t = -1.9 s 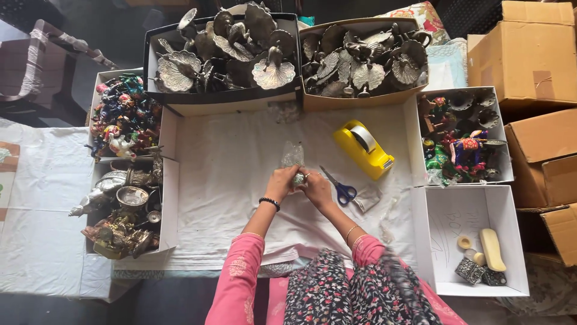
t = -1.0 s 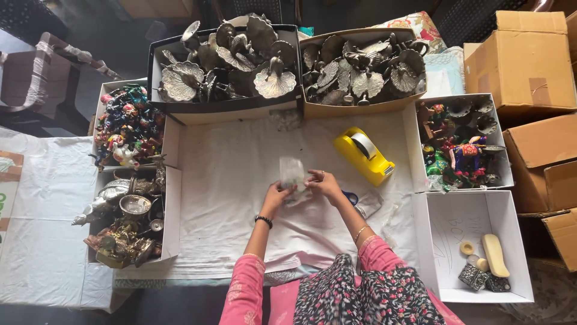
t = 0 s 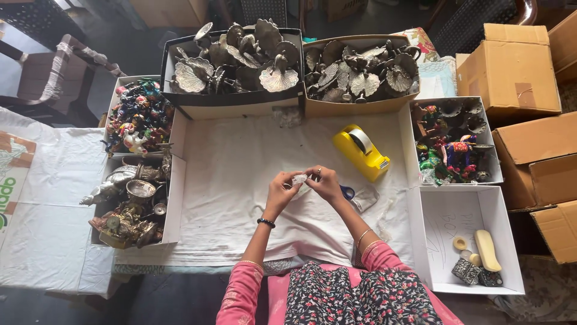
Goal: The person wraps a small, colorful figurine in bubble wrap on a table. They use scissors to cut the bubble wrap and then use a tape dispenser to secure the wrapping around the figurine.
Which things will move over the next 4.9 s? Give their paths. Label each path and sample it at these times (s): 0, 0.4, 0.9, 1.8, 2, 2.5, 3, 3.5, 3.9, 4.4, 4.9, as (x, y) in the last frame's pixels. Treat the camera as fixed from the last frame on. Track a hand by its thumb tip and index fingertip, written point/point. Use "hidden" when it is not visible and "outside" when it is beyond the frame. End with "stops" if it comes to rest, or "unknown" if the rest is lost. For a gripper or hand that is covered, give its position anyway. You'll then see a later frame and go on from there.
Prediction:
right hand: (306, 179)/(305, 173) (304, 182)/(298, 171) (307, 192)/(305, 188) (381, 160)/(383, 155) (376, 158)/(381, 157) (384, 164)/(395, 158) (388, 169)/(400, 167) (388, 170)/(398, 167) (391, 169)/(399, 167) (387, 170)/(395, 168) (385, 172)/(395, 167)

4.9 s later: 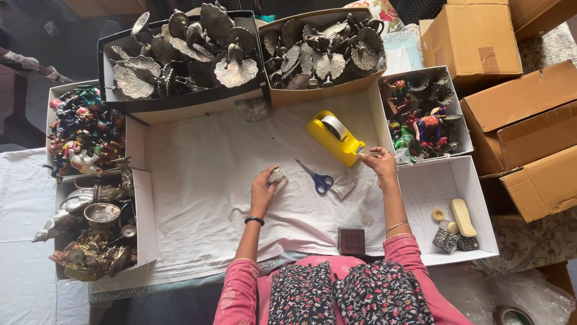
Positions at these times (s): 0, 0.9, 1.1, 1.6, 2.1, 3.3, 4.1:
right hand: (362, 155)/(371, 148) (366, 152)/(370, 150) (364, 152)/(371, 149) (368, 149)/(372, 150) (368, 148)/(372, 150) (366, 152)/(365, 153) (271, 183)/(279, 178)

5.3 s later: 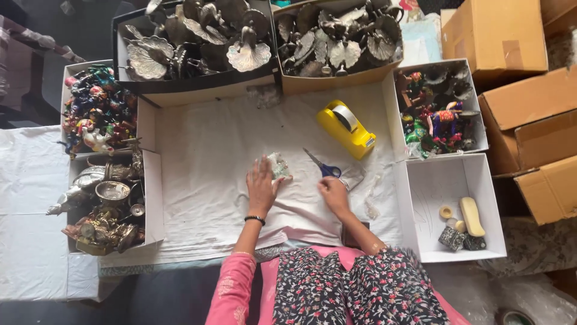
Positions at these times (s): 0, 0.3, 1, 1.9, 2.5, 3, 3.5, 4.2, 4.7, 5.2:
small colorful figurine in clear plastic wrap: (279, 168) (281, 168) (298, 184) (285, 175) (284, 179) (274, 172) (285, 173) stops
small grey-white cloth: (352, 178) (354, 175) hidden (311, 203) (288, 165) (277, 181) (308, 181) (306, 182) (307, 182) (286, 158)
left hand: (284, 180)/(274, 160) (285, 185)/(273, 160) (295, 191)/(295, 182) (278, 177)/(263, 172) (288, 191)/(275, 172) (275, 192)/(270, 169) (279, 174)/(264, 170) (278, 173)/(266, 170) (278, 172)/(266, 170) (280, 177)/(267, 172)
right hand: (317, 185)/(321, 181) (344, 189)/(351, 176) (300, 204)/(295, 196) (304, 202)/(306, 201) (286, 170)/(283, 165) (279, 192)/(273, 186) (309, 183)/(308, 178) (306, 183)/(305, 178) (306, 183)/(306, 177) (287, 162)/(282, 155)

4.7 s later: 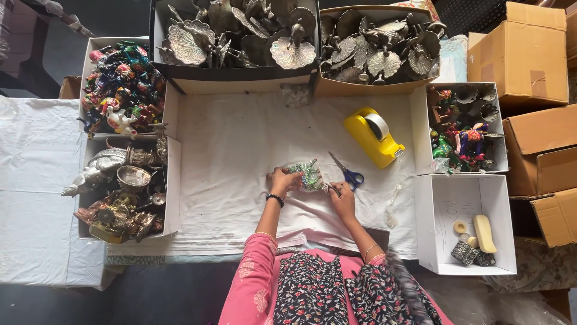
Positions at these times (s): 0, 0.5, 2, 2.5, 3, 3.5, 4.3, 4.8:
small colorful figurine in clear plastic wrap: (307, 176) (303, 176) (300, 179) (295, 179) (297, 180) (304, 179) (310, 184) (306, 177)
small grey-white cloth: (332, 188) (318, 162) hidden (298, 196) (304, 196) (332, 166) (337, 164) (337, 164)
left hand: (301, 174)/(287, 170) (302, 179)/(288, 172) (291, 176)/(298, 176) (280, 179)/(295, 176) (281, 180)/(296, 177) (302, 192)/(299, 178) (310, 168)/(308, 162) (291, 150)/(295, 145)
right hand: (330, 189)/(330, 183) (317, 165)/(314, 158) (304, 187)/(299, 178) (304, 199)/(294, 194) (310, 197)/(304, 185) (325, 177)/(324, 169) (325, 173)/(320, 163) (334, 163)/(328, 151)

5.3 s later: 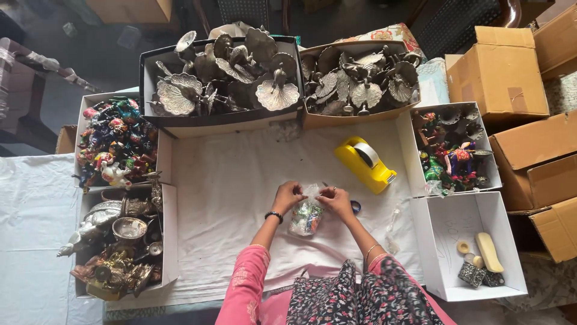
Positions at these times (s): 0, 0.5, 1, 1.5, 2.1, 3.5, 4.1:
left hand: (308, 199)/(301, 193) (309, 200)/(307, 194) (311, 198)/(305, 184) (310, 203)/(309, 197) (305, 209)/(308, 202) (311, 242)/(304, 216) (311, 238)/(302, 218)
right hand: (318, 197)/(318, 192) (315, 197)/(316, 189) (316, 200)/(311, 194) (311, 204)/(312, 196) (310, 214)/(308, 204) (380, 181)/(380, 177) (384, 170)/(385, 169)

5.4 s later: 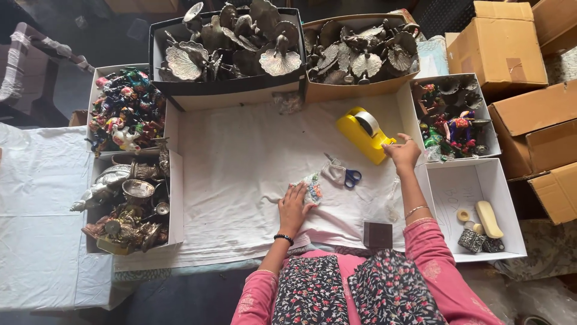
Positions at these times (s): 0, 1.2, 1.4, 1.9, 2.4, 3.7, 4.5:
right hand: (383, 144)/(397, 134) (391, 148)/(393, 146) (392, 150)/(394, 147) (393, 150)/(395, 147) (396, 148)/(397, 143) (393, 151)/(398, 142) (394, 151)/(403, 140)

